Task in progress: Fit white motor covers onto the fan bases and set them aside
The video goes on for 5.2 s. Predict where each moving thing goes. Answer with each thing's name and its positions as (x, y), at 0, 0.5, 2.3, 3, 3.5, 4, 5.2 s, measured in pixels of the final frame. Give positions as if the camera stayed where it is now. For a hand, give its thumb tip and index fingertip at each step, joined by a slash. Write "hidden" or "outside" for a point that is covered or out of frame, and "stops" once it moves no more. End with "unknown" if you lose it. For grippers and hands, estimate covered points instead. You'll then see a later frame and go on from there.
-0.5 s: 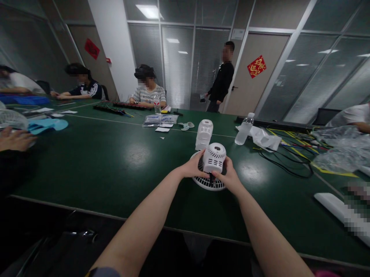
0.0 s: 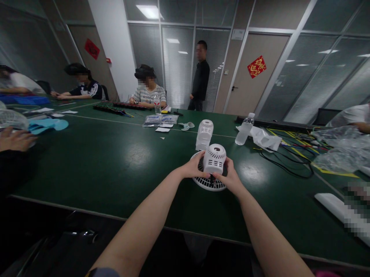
left hand: (209, 176)/(207, 150) (209, 175)/(207, 151) (209, 169)/(204, 148) (222, 180)/(205, 156) (221, 176)/(204, 158) (221, 174)/(206, 162) (217, 175)/(202, 158)
right hand: (213, 172)/(222, 155) (214, 172)/(222, 155) (221, 170)/(225, 154) (233, 164)/(232, 160) stops

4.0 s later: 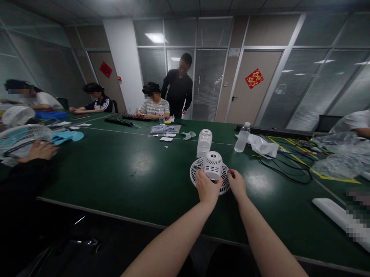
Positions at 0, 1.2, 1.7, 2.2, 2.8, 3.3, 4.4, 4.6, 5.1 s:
white fan grille base with black motor: (211, 178) (211, 178) (200, 177) (137, 169) (118, 174) (112, 178) (109, 175) stops
white vented motor cover: (213, 165) (211, 165) (197, 163) (129, 161) (108, 164) (100, 168) (90, 156) (96, 145) (144, 141)
left hand: (219, 179)/(205, 167) (214, 180)/(201, 163) (201, 178)/(185, 162) (137, 173)/(113, 164) (116, 176)/(92, 168) (109, 177)/(79, 170) (100, 165)/(76, 165) (108, 156)/(80, 148) (150, 147)/(136, 140)

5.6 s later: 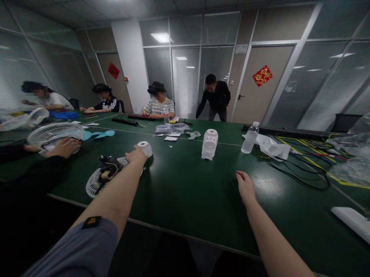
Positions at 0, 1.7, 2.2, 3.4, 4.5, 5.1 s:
white fan grille base with black motor: (111, 174) hidden (122, 182) (211, 186) stops
right hand: (238, 173)/(236, 171) (237, 174)/(236, 172) (237, 174)/(235, 171) (225, 177)/(225, 172) (224, 177)/(225, 168) (226, 176)/(225, 169)

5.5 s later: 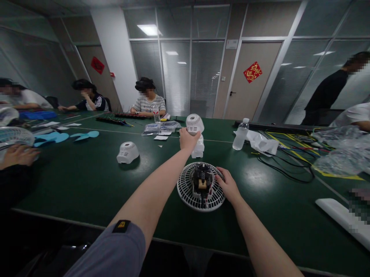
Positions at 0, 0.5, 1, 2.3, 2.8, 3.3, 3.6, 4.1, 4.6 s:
white fan grille base with black motor: (201, 185) (203, 188) (201, 194) (202, 190) stops
white vented motor cover: (195, 125) (190, 164) (202, 172) (205, 167) stops
left hand: (198, 132)/(189, 128) (194, 178)/(178, 167) (208, 188)/(193, 174) (203, 187)/(195, 156) (201, 189)/(197, 161) (200, 185)/(197, 158) (200, 185)/(197, 158) (198, 184)/(195, 157) (199, 184)/(195, 156)
right hand: (216, 174)/(215, 168) (218, 175)/(217, 168) (213, 185)/(219, 162) (205, 185)/(216, 159) (206, 185)/(214, 161) (205, 186)/(215, 160) (205, 184)/(214, 161) stops

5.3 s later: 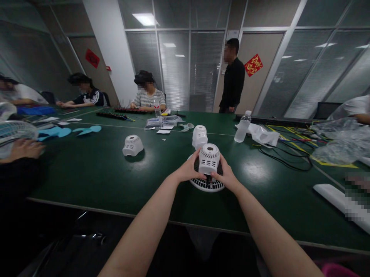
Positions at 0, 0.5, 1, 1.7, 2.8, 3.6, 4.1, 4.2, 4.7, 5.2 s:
left hand: (206, 179)/(202, 147) (206, 179)/(202, 147) (208, 177)/(202, 146) (206, 177)/(203, 150) (206, 176)/(202, 150) (205, 174)/(201, 148) (204, 176)/(202, 149) (205, 177)/(202, 150) (201, 162)/(197, 147) (203, 170)/(202, 150)

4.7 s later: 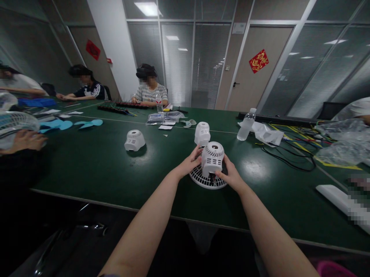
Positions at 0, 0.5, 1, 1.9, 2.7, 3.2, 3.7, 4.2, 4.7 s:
left hand: (204, 159)/(201, 145) (206, 168)/(206, 148) (207, 169)/(206, 149) (207, 171)/(205, 149) (207, 171)/(205, 149) (208, 172)/(205, 149) (209, 172)/(205, 149) (208, 174)/(204, 151) (212, 174)/(204, 148)

